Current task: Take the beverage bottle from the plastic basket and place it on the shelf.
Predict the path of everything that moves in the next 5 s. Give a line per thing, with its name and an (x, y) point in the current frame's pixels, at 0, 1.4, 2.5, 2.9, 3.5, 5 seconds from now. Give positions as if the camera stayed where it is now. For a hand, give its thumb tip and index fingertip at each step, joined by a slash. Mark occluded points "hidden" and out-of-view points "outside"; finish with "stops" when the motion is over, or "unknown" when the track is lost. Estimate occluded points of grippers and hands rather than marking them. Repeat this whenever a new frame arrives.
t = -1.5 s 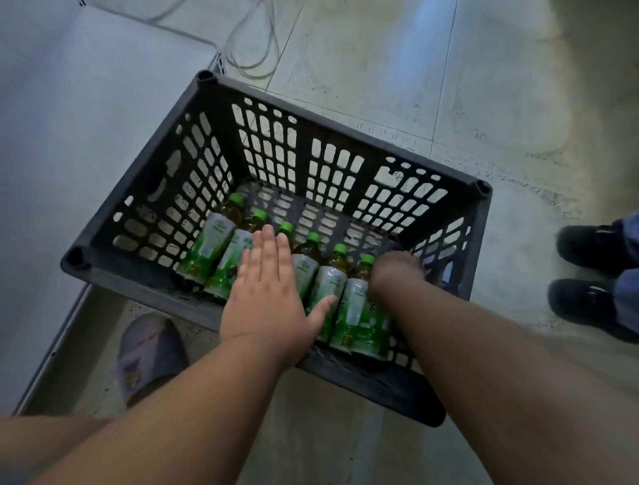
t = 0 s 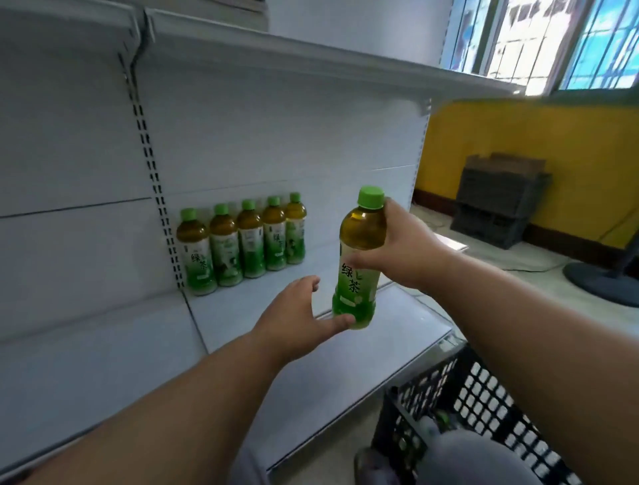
green tea bottle: (360, 260) (319, 227) (315, 223) stops
green tea bottle: outside outside outside outside outside (326, 355)
left hand: (356, 316)/(321, 272) (328, 287)/(305, 266) (431, 326)/(409, 288) (529, 455)/(492, 397) outside/(527, 463) (343, 405)/(310, 334)
right hand: (339, 258)/(359, 214) (319, 244)/(327, 236) (448, 323)/(443, 280) (536, 446)/(547, 407) outside (307, 333)/(335, 290)

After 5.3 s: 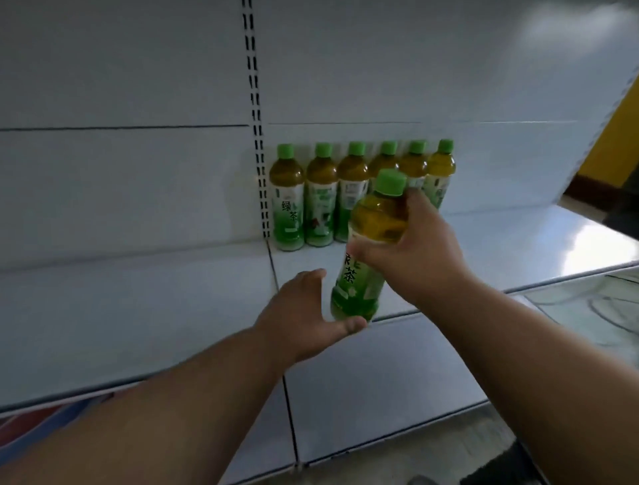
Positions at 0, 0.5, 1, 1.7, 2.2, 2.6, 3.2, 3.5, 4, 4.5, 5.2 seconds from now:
green tea bottle: (368, 250) (302, 221) (309, 214) (301, 216) stops
green tea bottle: outside outside outside outside outside outside outside outside outside (482, 249) (359, 217)
left hand: (367, 322)/(324, 263) (319, 285)/(274, 252) (323, 282)/(286, 246) (594, 439)/(548, 343) outside outside outside outside outside (480, 306)/(418, 246) (366, 287)/(318, 261)
right hand: (346, 246)/(375, 201) (286, 223)/(306, 178) (298, 219)/(318, 186) (624, 410)/(637, 339) outside outside outside outside outside (462, 237)/(484, 193) (361, 235)/(370, 221)

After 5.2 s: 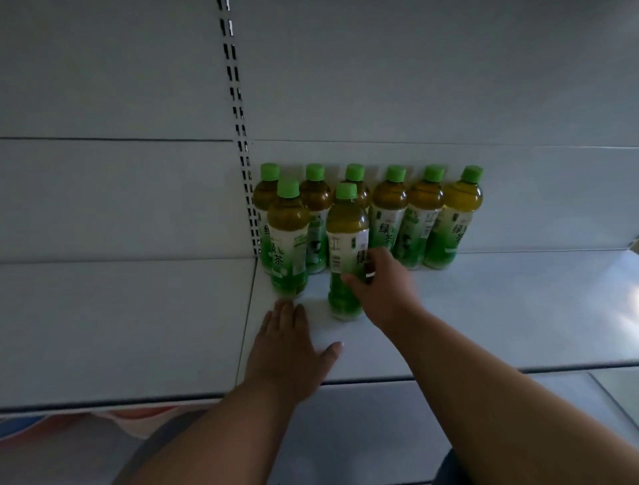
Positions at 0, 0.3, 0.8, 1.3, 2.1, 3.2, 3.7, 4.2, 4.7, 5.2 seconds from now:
green tea bottle: (347, 252) (337, 247) (329, 237) stops
green tea bottle: hidden hidden hidden hidden outside outside (356, 279) (372, 258) (370, 236) (371, 237)
left hand: (339, 338)/(297, 295) (339, 339)/(296, 296) (338, 339)/(297, 298) outside outside outside/(515, 416) (344, 363)/(307, 300) (371, 342)/(327, 290) (370, 344)/(325, 291) (476, 472)/(450, 381)
right hand: (343, 276)/(358, 258) (332, 279)/(353, 255) (327, 282)/(358, 257) outside outside (623, 462)/outside (333, 277)/(363, 234) (362, 291)/(391, 261) (362, 267)/(382, 251) (512, 459)/(547, 403)

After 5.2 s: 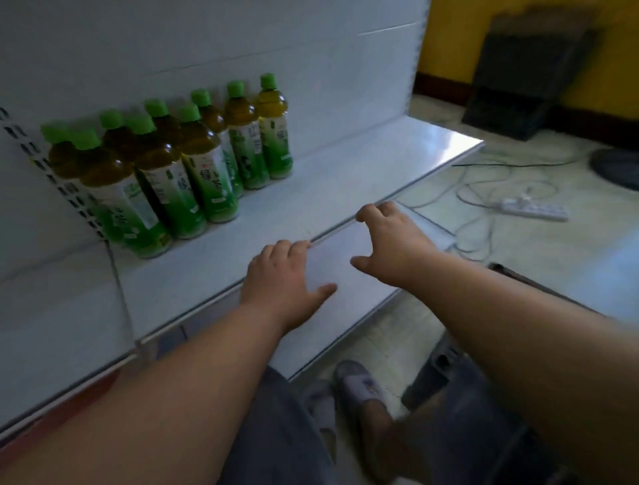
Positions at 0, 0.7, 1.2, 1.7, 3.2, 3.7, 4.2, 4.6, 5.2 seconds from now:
green tea bottle: (503, 386) (503, 386) (487, 392) (519, 322) (260, 168) (241, 153) stops
left hand: (335, 279)/(305, 239) (513, 359)/(492, 311) (514, 360)/(484, 303) (511, 356)/(481, 300) (273, 233)/(232, 216) (274, 234)/(233, 217) (349, 248)/(320, 213) (481, 328)/(451, 277) (587, 414)/(552, 356)
right hand: (352, 260)/(360, 218) (507, 364)/(530, 354) (478, 377)/(501, 378) (507, 318)/(527, 301) (261, 189)/(271, 171) (241, 181)/(254, 159) (358, 246)/(364, 200) (482, 312)/(488, 272) (570, 421)/(586, 409)

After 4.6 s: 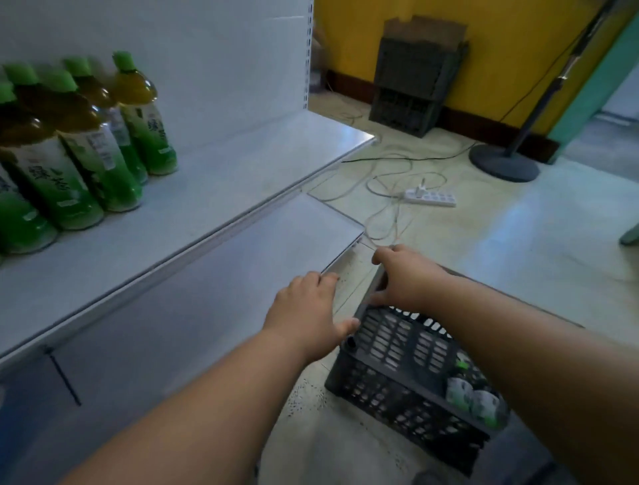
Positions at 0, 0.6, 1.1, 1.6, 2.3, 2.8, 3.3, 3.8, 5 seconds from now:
green tea bottle: (459, 388) (459, 388) (451, 403) (462, 332) (196, 207) (144, 145) (143, 140) (138, 132) (138, 132)
left hand: (361, 314)/(336, 267) (459, 371)/(435, 326) (460, 367)/(432, 322) (457, 366)/(428, 319) (215, 251)/(156, 213) (179, 212)/(115, 197) (178, 214)/(119, 200) (176, 216)/(122, 203) (491, 375)/(464, 339)
right hand: (365, 298)/(371, 259) (452, 379)/(464, 365) (441, 381)/(465, 371) (447, 324)/(462, 310) (172, 211)/(185, 166) (122, 150)/(145, 95) (140, 156)/(159, 109) (154, 173)/(172, 133) (503, 375)/(516, 362)

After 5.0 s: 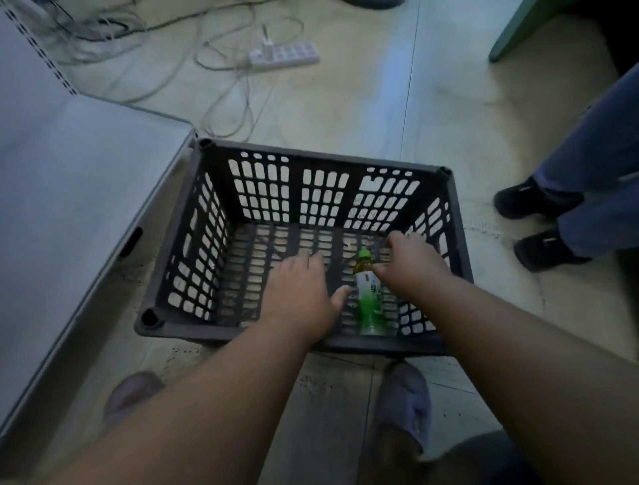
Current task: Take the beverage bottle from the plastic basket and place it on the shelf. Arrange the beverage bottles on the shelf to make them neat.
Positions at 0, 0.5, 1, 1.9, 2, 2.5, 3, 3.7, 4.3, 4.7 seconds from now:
green tea bottle: (369, 294) (367, 292) (362, 254) hidden hidden outside outside hidden hidden hidden
left hand: (349, 281)/(316, 244) (353, 280)/(312, 233) (338, 278)/(296, 238) outside outside outside outside outside unknown
right hand: (369, 267)/(384, 244) (353, 284)/(374, 268) (345, 252)/(364, 222) unknown

